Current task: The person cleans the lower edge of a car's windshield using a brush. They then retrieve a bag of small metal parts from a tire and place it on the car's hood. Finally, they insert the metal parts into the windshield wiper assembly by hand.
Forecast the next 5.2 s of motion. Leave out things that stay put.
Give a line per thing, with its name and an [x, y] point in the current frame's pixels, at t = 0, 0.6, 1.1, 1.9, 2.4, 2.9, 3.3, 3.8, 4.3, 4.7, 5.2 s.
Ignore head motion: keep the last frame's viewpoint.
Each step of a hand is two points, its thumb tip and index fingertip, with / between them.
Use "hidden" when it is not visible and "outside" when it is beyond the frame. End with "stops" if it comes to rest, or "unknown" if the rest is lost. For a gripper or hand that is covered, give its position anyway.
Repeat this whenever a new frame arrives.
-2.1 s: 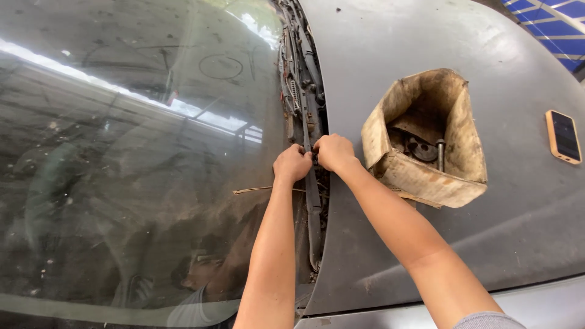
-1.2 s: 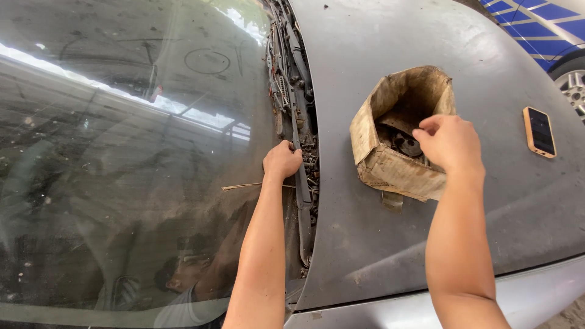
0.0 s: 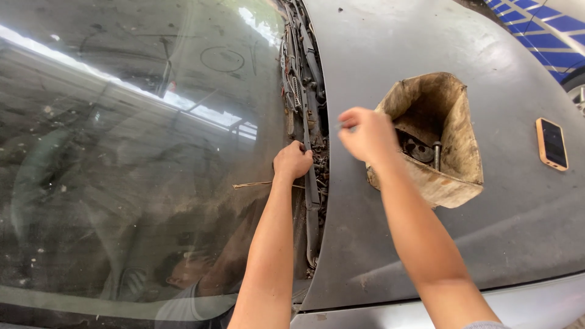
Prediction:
rusty flat metal bracket: hidden hidden hidden hidden hidden [308, 116] [308, 116] [308, 116] [310, 117] [347, 94] [384, 124]
left hand: [310, 154]/[303, 151] [313, 160]/[303, 153] [314, 161]/[306, 158] [318, 160]/[311, 157] [296, 133]/[288, 129] [286, 127]/[283, 126] [288, 127]/[280, 124] [288, 128]/[278, 125] [291, 133]/[285, 125] [291, 133]/[285, 125] [296, 152]/[301, 141]
right hand: [343, 132]/[339, 121] [333, 148]/[328, 144] [304, 139]/[312, 134] [307, 137]/[315, 134] [303, 136]/[310, 133] [300, 137]/[306, 133] [299, 136]/[304, 132] [315, 122]/[311, 121] [308, 131]/[309, 123] [334, 114]/[339, 109] [409, 133]/[422, 122]

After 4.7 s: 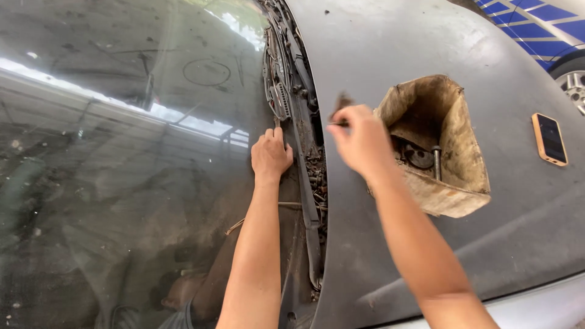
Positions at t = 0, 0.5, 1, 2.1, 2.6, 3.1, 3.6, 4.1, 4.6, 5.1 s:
rusty flat metal bracket: [343, 106] [384, 135] [419, 159] stops
short dark metal bolt: hidden hidden hidden [352, 121] [442, 154] hidden hidden hidden hidden hidden
small dark metal fitting: hidden hidden hidden [295, 135] [402, 147] hidden hidden hidden hidden hidden
left hand: [286, 148]/[279, 140] [293, 169]/[297, 156] [298, 167]/[301, 155] [303, 141]/[299, 130] [411, 154]/[404, 139] [294, 171]/[293, 168] [301, 184]/[304, 173] [300, 182]/[303, 174] [315, 182]/[315, 169] [312, 181]/[312, 173]
right hand: [332, 129]/[336, 124] [413, 146]/[426, 133] [322, 158]/[313, 151] [352, 132]/[355, 126] [447, 165]/[442, 160] [321, 172]/[316, 164] [313, 173]/[312, 164] [322, 163]/[322, 156] [321, 156]/[319, 161] [322, 160]/[333, 159]

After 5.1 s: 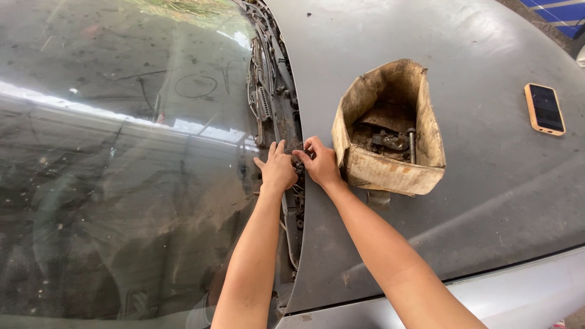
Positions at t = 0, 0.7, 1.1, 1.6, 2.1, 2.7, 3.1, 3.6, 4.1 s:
small bunch of nuts and screws: [298, 161] [303, 159] [378, 133] hidden hidden hidden hidden hidden hidden
thin dark metal bolt: hidden hidden hidden hidden hidden hidden hidden [320, 122] [383, 127]
left hand: [292, 172]/[293, 165] [298, 159]/[293, 161] [370, 138]/[365, 132] [298, 137]/[300, 135] [284, 174]/[279, 165] [288, 170]/[278, 162] [287, 170]/[275, 161] [312, 122]/[314, 119] [379, 126]/[380, 122]
right hand: [294, 150]/[305, 149] [301, 157]/[305, 151] [388, 131]/[397, 131] [334, 154]/[334, 156] [301, 176]/[293, 170] [299, 178]/[300, 172] [302, 169]/[303, 171] [319, 127]/[318, 127] [386, 135]/[385, 130]

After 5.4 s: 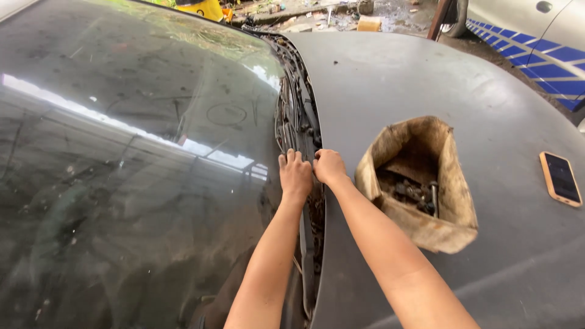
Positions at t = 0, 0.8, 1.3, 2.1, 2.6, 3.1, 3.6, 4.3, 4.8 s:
left hand: [308, 167]/[305, 168] [302, 129]/[301, 125] [302, 127]/[301, 128] [312, 105]/[303, 108] [406, 172]/[393, 166] [324, 188]/[327, 188] [311, 208]/[306, 198] [316, 194]/[310, 195] [316, 192]/[309, 196]
right hand: [315, 160]/[315, 156] [311, 126]/[316, 131] [317, 127]/[314, 133] [313, 102]/[320, 100] [414, 168]/[411, 166] [341, 190]/[338, 186] [316, 211]/[318, 198] [316, 208]/[320, 205] [321, 202]/[320, 206]

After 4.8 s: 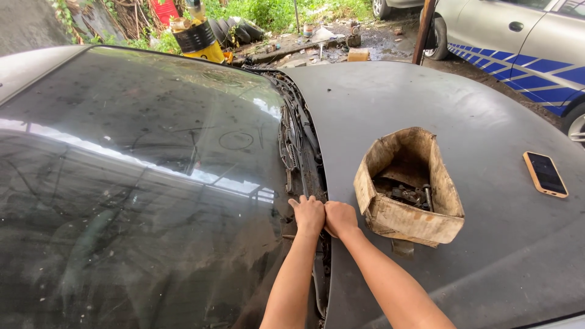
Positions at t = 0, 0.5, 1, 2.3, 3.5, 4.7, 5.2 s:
worn open cardboard box: [409, 187] [409, 187] [409, 187] [409, 187] [405, 188] [308, 154] [312, 156]
left hand: [323, 205]/[317, 210] [318, 205]/[317, 209] [313, 214]/[316, 204] [317, 217]/[319, 205] [396, 191]/[391, 195] [310, 160]/[300, 164] [302, 223]/[305, 217]
right hand: [328, 213]/[327, 217] [330, 210]/[324, 215] [324, 201]/[327, 195] [325, 193]/[324, 194] [429, 197]/[460, 184] [351, 147]/[352, 135] [327, 223]/[327, 210]

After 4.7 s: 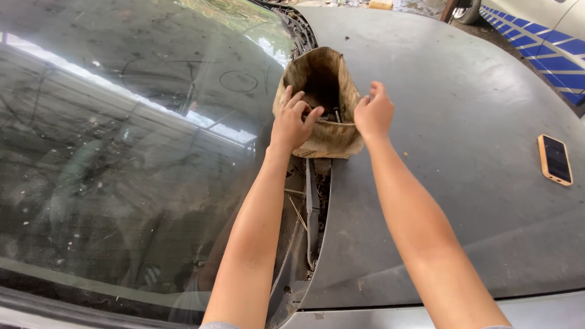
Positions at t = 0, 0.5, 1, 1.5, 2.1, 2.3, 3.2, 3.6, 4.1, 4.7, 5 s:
left hand: [322, 110]/[309, 113] [301, 177]/[305, 170] [303, 182]/[308, 174] [298, 173]/[302, 169] [295, 149]/[290, 147] [308, 114]/[303, 114] [315, 182]/[313, 180] [313, 178]/[314, 177] [315, 177]/[317, 178] [315, 172]/[313, 168] [319, 118]/[314, 120]
right hand: [367, 101]/[371, 88] [328, 179]/[330, 166] [326, 174]/[332, 180] [319, 173]/[324, 172] [331, 153]/[331, 152] [338, 109]/[341, 107] [331, 178]/[328, 175] [325, 175]/[322, 170] [327, 175]/[325, 170] [324, 178]/[322, 169] [337, 130]/[337, 120]

